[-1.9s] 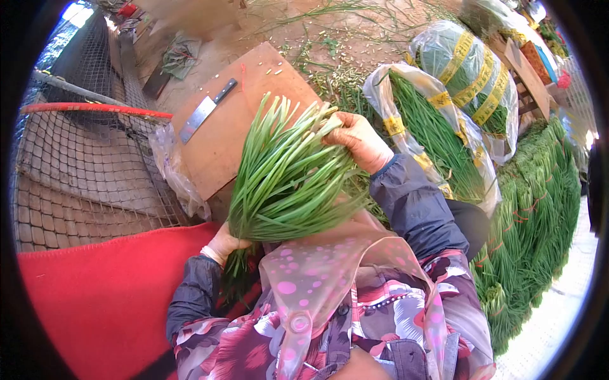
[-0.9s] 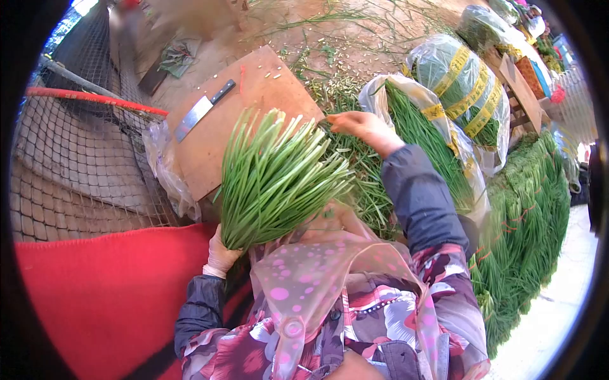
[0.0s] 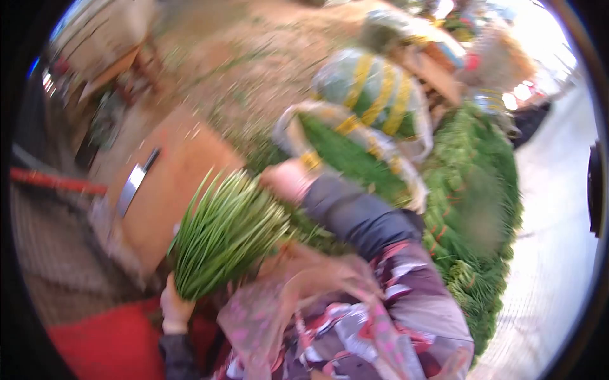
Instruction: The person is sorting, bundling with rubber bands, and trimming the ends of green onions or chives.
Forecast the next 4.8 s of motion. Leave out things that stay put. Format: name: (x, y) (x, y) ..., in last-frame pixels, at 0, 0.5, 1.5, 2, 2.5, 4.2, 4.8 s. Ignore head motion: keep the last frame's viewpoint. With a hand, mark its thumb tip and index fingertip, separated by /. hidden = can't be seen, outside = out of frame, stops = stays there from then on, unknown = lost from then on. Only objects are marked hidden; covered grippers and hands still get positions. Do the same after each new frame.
bunch of green chives: (223, 236) (230, 221) (232, 223) (232, 222) (230, 221) (211, 217) (214, 217)
left hand: (201, 276)/(182, 256) (210, 276)/(196, 261) (213, 278)/(195, 261) (212, 276)/(193, 259) (213, 281)/(199, 262) (212, 300)/(222, 295) (221, 298)/(229, 302)
right hand: (288, 170)/(287, 166) (275, 164)/(275, 160) (329, 126)/(332, 132) (255, 172)/(261, 166) (345, 174)/(351, 171) (332, 139)/(325, 137) (254, 150)/(255, 145)

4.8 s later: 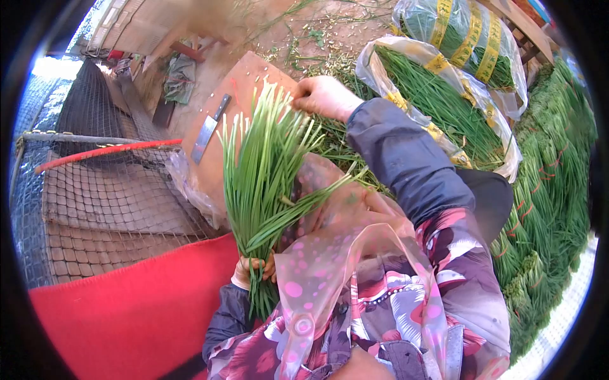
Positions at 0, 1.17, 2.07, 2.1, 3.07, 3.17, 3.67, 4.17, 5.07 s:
bunch of green chives: (261, 174) (259, 174) (255, 171) (254, 171) (271, 184) stops
left hand: (259, 256)/(270, 260) (252, 262)/(270, 251) (244, 259)/(254, 265) (246, 259)/(255, 265) (258, 258)/(268, 257) (257, 260)/(264, 261) (257, 261)/(268, 258) (260, 259)/(275, 244) (264, 259)/(275, 247)
right hand: (299, 101)/(303, 95) (433, 100)/(431, 95) (414, 115)/(413, 111) (403, 118)/(404, 112) (357, 107)/(362, 108) (388, 111)/(395, 109) (303, 152)/(298, 148) (353, 132)/(354, 119) (342, 153)/(349, 151)

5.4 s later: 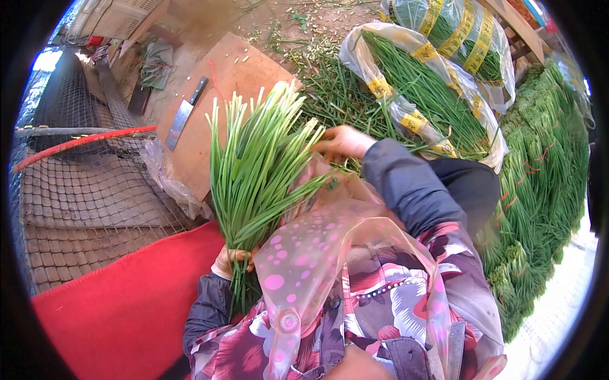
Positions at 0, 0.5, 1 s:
bunch of green chives: (253, 171) (252, 177) (265, 184)
left hand: (245, 253)/(257, 236) (250, 255)/(258, 236) (260, 254)/(264, 230)
right hand: (319, 142)/(319, 144) (290, 150)/(290, 148) (395, 115)/(391, 104)

